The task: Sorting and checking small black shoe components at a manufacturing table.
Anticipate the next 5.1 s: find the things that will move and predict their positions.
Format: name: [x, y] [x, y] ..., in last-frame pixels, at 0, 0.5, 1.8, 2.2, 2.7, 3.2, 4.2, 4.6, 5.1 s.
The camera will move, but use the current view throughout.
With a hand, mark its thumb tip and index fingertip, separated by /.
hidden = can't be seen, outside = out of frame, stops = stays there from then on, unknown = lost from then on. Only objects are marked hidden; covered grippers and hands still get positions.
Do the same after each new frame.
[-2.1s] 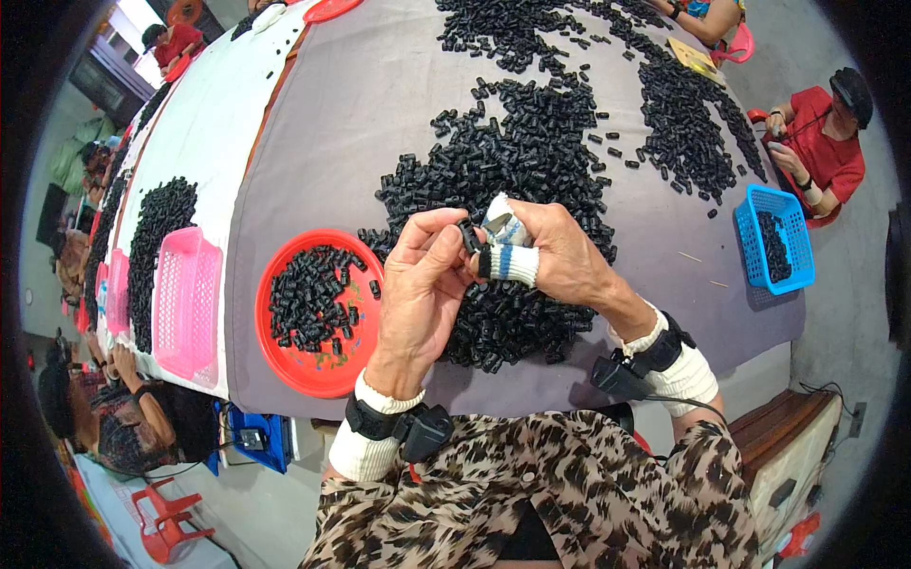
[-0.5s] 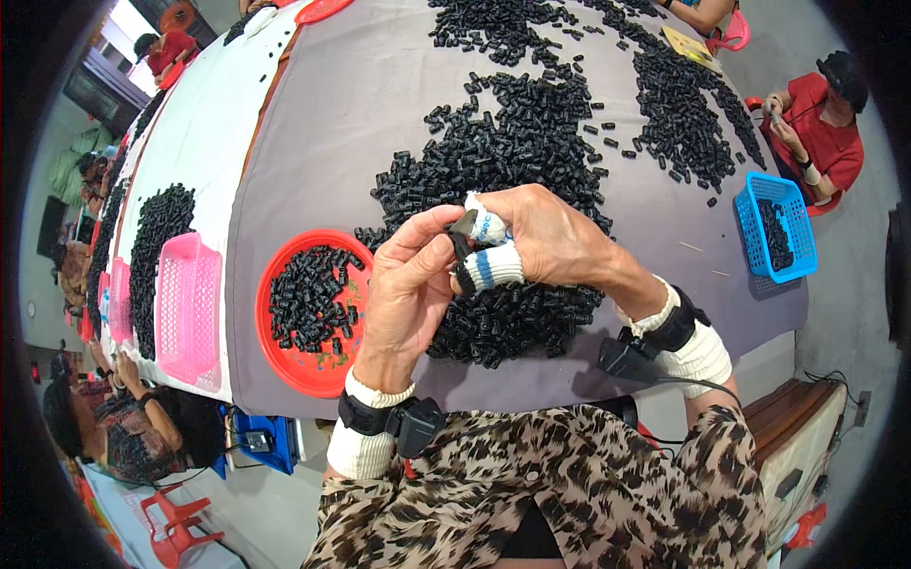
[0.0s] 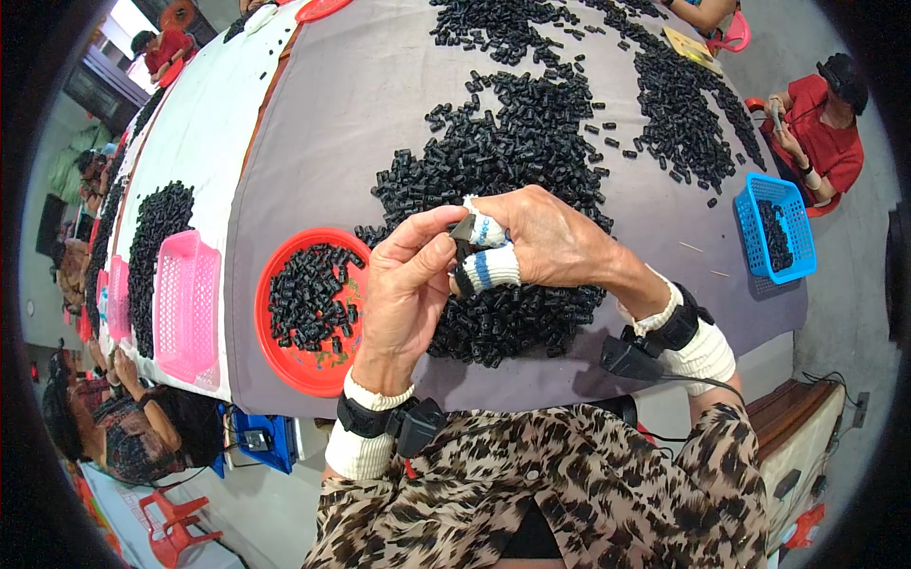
small trimming knife with cloth-wrapped handle: [475, 229] [489, 220] [484, 217] [485, 219] [476, 224] [464, 235] [589, 194] [583, 203] [644, 235]
small black cylindrical shoe component: [461, 249] [464, 241] [458, 238] [459, 238] [460, 246] [402, 239] hidden hidden hidden
left hand: [445, 237]/[455, 208] [446, 236]/[462, 206] [435, 232]/[453, 201] [438, 225]/[456, 202] [434, 229]/[456, 205] [383, 228]/[398, 210] [561, 307]/[567, 298] [490, 257]/[506, 238] [487, 270]/[491, 254]
right hand: [460, 280]/[466, 242] [470, 277]/[482, 241] [464, 266]/[483, 236] [466, 263]/[488, 233] [465, 273]/[486, 241] [459, 273]/[479, 250] [577, 206]/[584, 225] [568, 222]/[580, 232] [647, 240]/[640, 241]

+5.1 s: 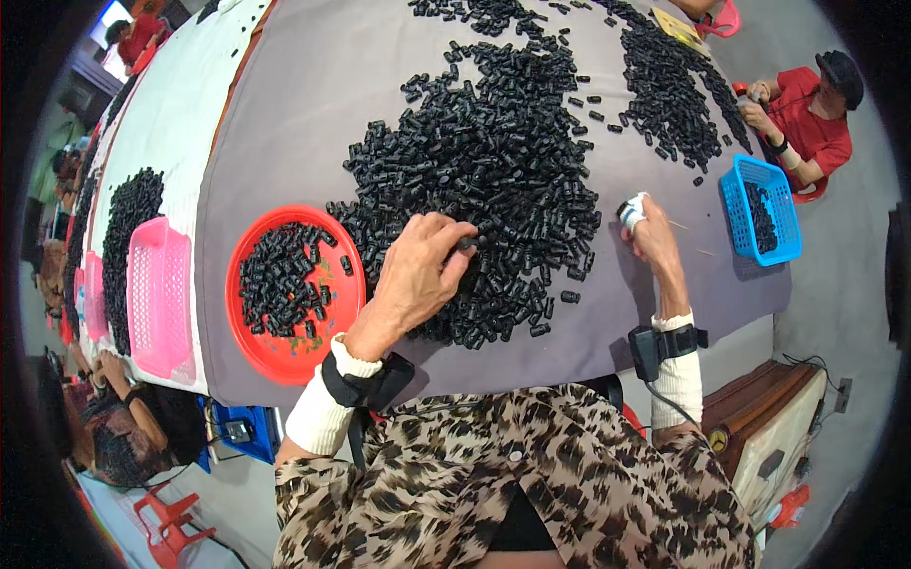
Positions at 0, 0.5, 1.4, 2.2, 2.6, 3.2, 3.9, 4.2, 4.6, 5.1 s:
small trimming knife with cloth-wrapped handle: [628, 211] [527, 195] [550, 258] [468, 165] [556, 245] [456, 165] [450, 120] [442, 115] [438, 136] [451, 145]
small black cylindrical shoe component: [467, 243] [427, 229] [420, 234] [418, 228] [416, 224] [408, 192] [407, 155] [397, 157] [402, 168] [411, 179]
left hand: [465, 247]/[469, 229] [427, 237]/[426, 224] [428, 238]/[421, 220] [428, 240]/[422, 226] [401, 216]/[415, 201] [379, 181]/[397, 153] [366, 153]/[397, 135] [346, 142]/[389, 125] [385, 160]/[400, 133] [374, 165]/[405, 141]
right hand: [631, 215]/[623, 217] [529, 204]/[525, 204] [549, 267]/[542, 261] [477, 187]/[473, 177] [565, 258]/[556, 253] [433, 192]/[437, 161] [424, 160]/[442, 137] [411, 192]/[436, 142] [409, 205]/[433, 147] [419, 209]/[444, 167]

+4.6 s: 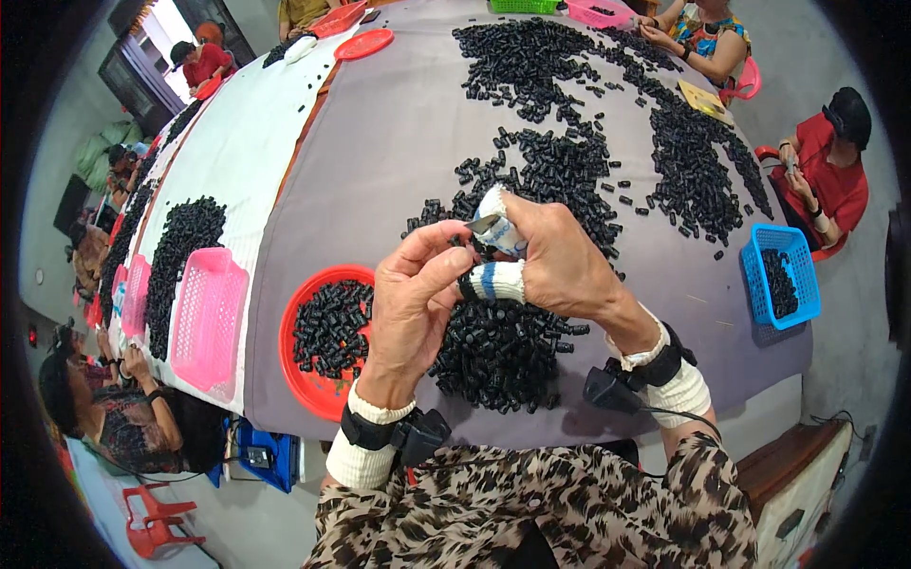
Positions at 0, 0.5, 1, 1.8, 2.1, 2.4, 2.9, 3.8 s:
small trimming knife with cloth-wrapped handle: [491, 228] [500, 235] [492, 254] [486, 273] [489, 270] [491, 274] [497, 267] [489, 265]
small black cylindrical shoe component: [463, 250] [468, 259] [472, 272] [471, 289] [472, 286] [473, 290] [478, 284] [469, 283]
left hand: [451, 243]/[462, 222] [441, 246]/[465, 228] [445, 253]/[472, 237] [452, 259]/[471, 250] [456, 259]/[476, 249] [460, 266]/[479, 254] [457, 264]/[480, 251] [450, 271]/[468, 252]
right hand: [466, 280]/[487, 236] [473, 284]/[493, 251] [471, 302]/[491, 270] [469, 311]/[489, 285] [472, 304]/[489, 283] [471, 308]/[493, 285] [478, 316]/[491, 281] [468, 313]/[492, 278]

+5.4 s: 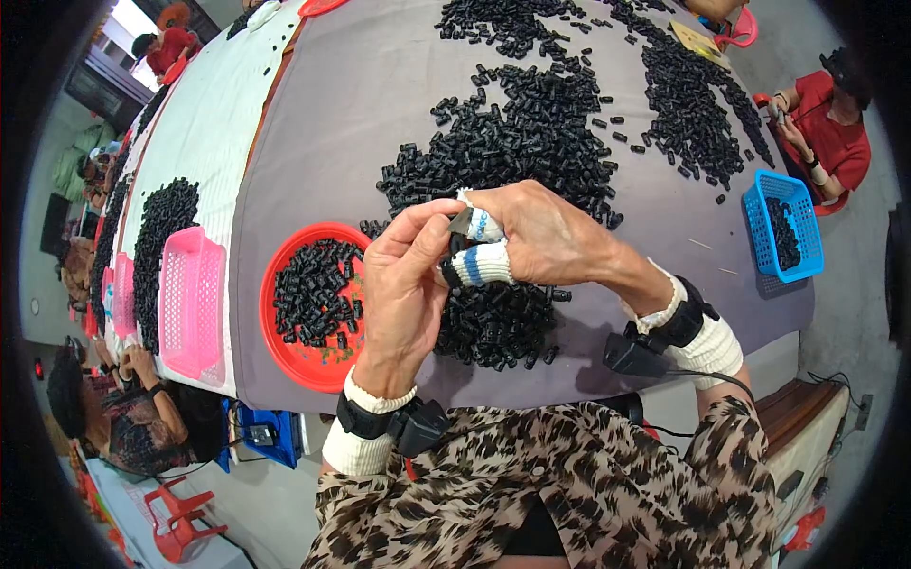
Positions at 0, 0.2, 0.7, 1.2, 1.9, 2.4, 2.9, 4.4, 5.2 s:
small trimming knife with cloth-wrapped handle: [473, 223] [468, 231] [473, 218] [473, 221] [476, 214] [485, 208] [483, 210] [474, 235] [520, 185]
left hand: [434, 219]/[454, 203] [431, 219]/[450, 205] [425, 224]/[447, 203] [432, 221]/[451, 204] [427, 214]/[448, 196] [441, 222]/[457, 196] [435, 224]/[454, 199] [437, 237]/[449, 206] [491, 273]/[474, 256]
right hand: [455, 269]/[464, 234] [455, 270]/[469, 238] [455, 273]/[473, 236] [453, 273]/[477, 239] [449, 270]/[475, 233] [458, 263]/[483, 225] [457, 265]/[479, 226] [459, 278]/[465, 243] [500, 205]/[527, 216]

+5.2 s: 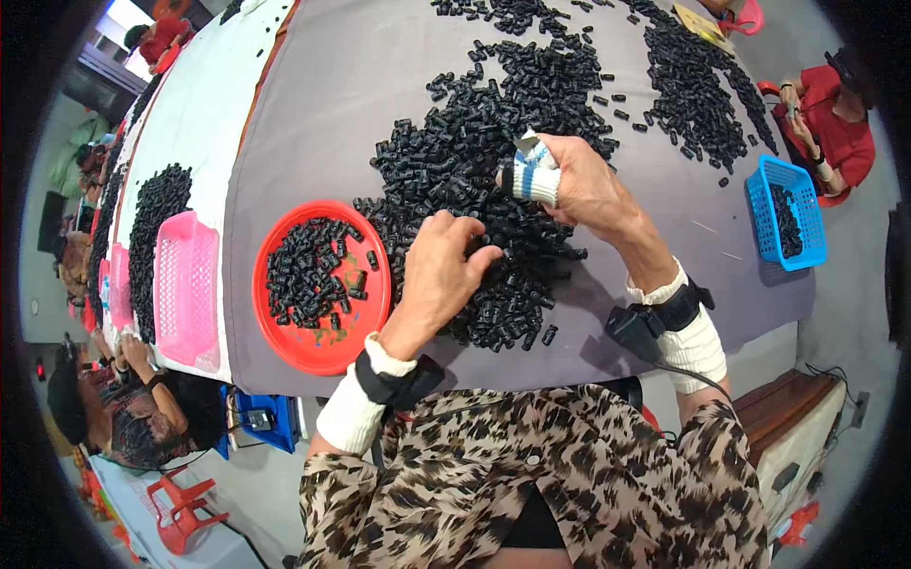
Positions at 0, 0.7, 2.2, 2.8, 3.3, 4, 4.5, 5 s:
small trimming knife with cloth-wrapped handle: [524, 156] [483, 178] [477, 180] [480, 167] [459, 184] [462, 191] [476, 182] [473, 192]
small black cylindrical shoe component: hidden [423, 204] [437, 192] [419, 193] [432, 200] [444, 210] [445, 202] [451, 214]
left hand: [492, 250]/[474, 232] [406, 204]/[411, 181] [412, 188]/[427, 161] [395, 184]/[414, 155] [403, 191]/[428, 165] [419, 194]/[442, 168] [415, 192]/[439, 165] [428, 200]/[447, 172]
right hand: [502, 177]/[531, 189] [455, 235]/[473, 211] [454, 208]/[453, 166] [440, 215]/[459, 164] [434, 241]/[460, 198] [436, 241]/[470, 197] [448, 244]/[467, 203] [457, 250]/[470, 203]

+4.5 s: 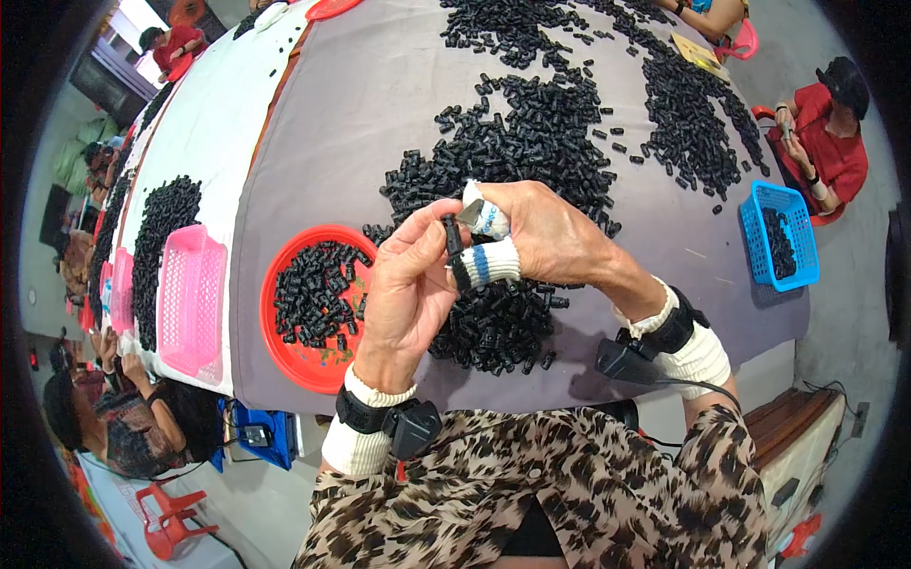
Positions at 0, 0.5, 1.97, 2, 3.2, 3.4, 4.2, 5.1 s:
small trimming knife with cloth-wrapped handle: [481, 216] [477, 226] [476, 219] [477, 220] [474, 229] [473, 232] [476, 238] [534, 193]
small black cylindrical shoe component: [453, 235] [457, 245] [449, 240] [450, 239] [458, 250] [458, 252] [461, 255] hidden
left hand: [426, 225]/[448, 200] [437, 232]/[455, 207] [430, 232]/[447, 206] [432, 233]/[447, 207] [427, 226]/[450, 209] [432, 225]/[454, 210] [443, 228]/[457, 214] [467, 231]/[456, 213]
right hand: [454, 273]/[472, 236] [462, 278]/[474, 235] [453, 276]/[474, 236] [455, 275]/[475, 236] [462, 280]/[475, 235] [457, 279]/[475, 237] [462, 277]/[472, 241] [527, 215]/[539, 211]

